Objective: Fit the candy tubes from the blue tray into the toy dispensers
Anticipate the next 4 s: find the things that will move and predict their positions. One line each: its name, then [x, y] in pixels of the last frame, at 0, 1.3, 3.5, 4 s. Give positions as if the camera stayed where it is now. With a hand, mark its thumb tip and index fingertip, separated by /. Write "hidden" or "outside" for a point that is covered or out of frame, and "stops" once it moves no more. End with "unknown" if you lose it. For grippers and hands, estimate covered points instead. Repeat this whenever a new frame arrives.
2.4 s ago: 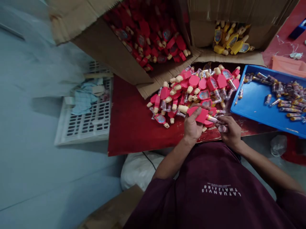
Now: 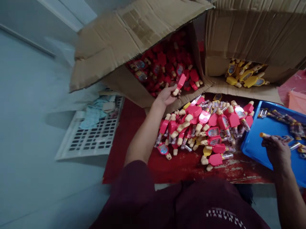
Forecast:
red toy dispenser: [181, 83] outside [198, 210] [198, 210]
red toy dispenser: hidden hidden [179, 122] [252, 209]
clear candy tube with yellow cap: [267, 137] outside [207, 201] [207, 201]
clear candy tube with yellow cap: hidden hidden outside [281, 216]
left hand: [114, 87]/[114, 90] [156, 196]/[155, 182] [122, 94]/[119, 92] [152, 164]/[154, 155]
right hand: [203, 137]/[205, 137] [172, 202]/[169, 192] [206, 146]/[201, 138] [178, 181]/[180, 169]

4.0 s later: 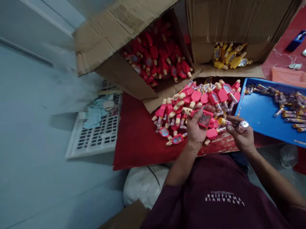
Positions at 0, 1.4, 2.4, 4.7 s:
red toy dispenser: [205, 119] [210, 133] [204, 130] [162, 130]
clear candy tube with yellow cap: [226, 122] [224, 138] [216, 139] [173, 131]
clear candy tube with yellow cap: [242, 126] [232, 154] [228, 141] [217, 93]
left hand: [137, 110]/[140, 109] [143, 122]/[144, 121] [141, 123]/[140, 122] unknown
right hand: [162, 127]/[162, 119] [159, 142]/[160, 136] [153, 141]/[152, 140] [162, 108]/[163, 102]

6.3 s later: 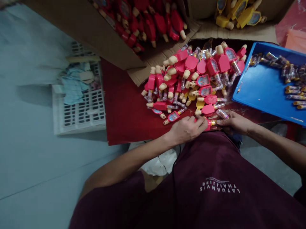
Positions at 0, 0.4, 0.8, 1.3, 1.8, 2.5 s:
red toy dispenser: [206, 125] [210, 129] [212, 130] [208, 127] [217, 130] [214, 128]
clear candy tube with yellow cap: [217, 123] [222, 129] [226, 127] [224, 126] [230, 130] [230, 126]
clear candy tube with yellow cap: [222, 114] [228, 122] [235, 127] [232, 130] [238, 121] [241, 128]
left hand: [136, 125]/[139, 121] [139, 127]/[142, 124] [140, 126]/[144, 122] [148, 131]/[146, 124] [143, 125]/[147, 121] [148, 131]/[148, 121]
right hand: [150, 125]/[154, 126] [152, 127]/[156, 129] [155, 127]/[153, 124] [161, 132]/[156, 125] [156, 123]/[156, 127] [159, 129]/[157, 123]

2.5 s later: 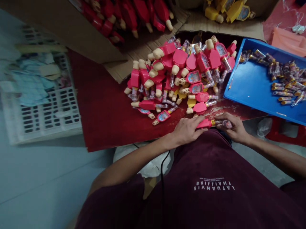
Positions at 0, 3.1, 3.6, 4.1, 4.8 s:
red toy dispenser: [203, 124] hidden hidden [144, 109] [144, 109]
red toy dispenser: hidden hidden hidden [206, 151] [202, 127]
clear candy tube with yellow cap: [218, 123] hidden hidden [135, 110] [135, 110]
clear candy tube with yellow cap: hidden hidden [249, 177] [264, 144] [215, 125]
clear candy tube with yellow cap: [227, 124] hidden hidden hidden [240, 123]
right hand: [152, 127]/[150, 121] [208, 93]/[209, 87] [211, 91]/[212, 97] [204, 93]/[205, 92] [170, 117]/[163, 112]

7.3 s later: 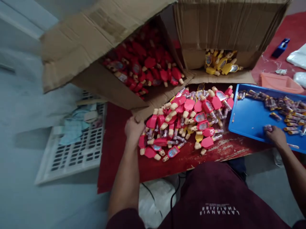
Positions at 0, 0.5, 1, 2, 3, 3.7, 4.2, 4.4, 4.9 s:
red toy dispenser: hidden hidden hidden [209, 164] [210, 168] [204, 167] [188, 157] [180, 154] [175, 155]
clear candy tube with yellow cap: hidden [301, 139] [245, 132] [218, 165] [219, 169] [211, 171] [195, 161] [184, 156] [179, 159]
clear candy tube with yellow cap: [268, 128] outside [255, 133] [228, 159] [223, 158] [220, 170] [203, 147] [194, 156] [190, 161]
right hand: [200, 129]/[207, 133] [199, 124]/[200, 124] [174, 131]/[175, 124] [160, 160]/[156, 154] [153, 160]/[158, 163] [153, 166]/[155, 163] [147, 158]/[151, 160] [144, 167]/[145, 161] [138, 167]/[131, 163]

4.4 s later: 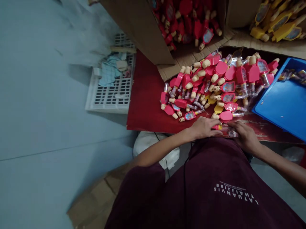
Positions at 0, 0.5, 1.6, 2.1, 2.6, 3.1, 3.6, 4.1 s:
red toy dispenser: [216, 128] [208, 128] [165, 98] [166, 99] [168, 101] [171, 103] stops
red toy dispenser: [207, 36] [207, 36] [207, 36] [234, 41] [212, 30] [237, 126] [249, 148] [246, 151]
clear candy tube with yellow cap: [224, 128] [218, 128] [171, 85] [171, 87] [172, 89] [173, 94] stops
clear candy tube with yellow cap: [233, 134] [226, 137] [261, 109] [276, 114] [295, 96] [277, 121] [291, 151] [281, 153]
left hand: [158, 135]/[154, 125] [151, 133]/[145, 123] [103, 90]/[99, 89] [142, 42]/[136, 39] [153, 37]/[142, 23] [167, 123]/[162, 113] [167, 134]/[165, 124] [163, 135]/[165, 125]
right hand: [163, 133]/[164, 130] [157, 131]/[151, 126] [188, 115]/[187, 116] [194, 113]/[194, 113] [201, 97]/[200, 94] [184, 122]/[185, 114] [189, 132]/[187, 128] [187, 128]/[186, 136]

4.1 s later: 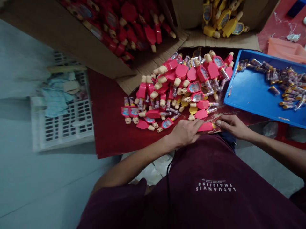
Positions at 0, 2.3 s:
left hand: [136, 134]/[136, 124] [86, 27]/[78, 26]

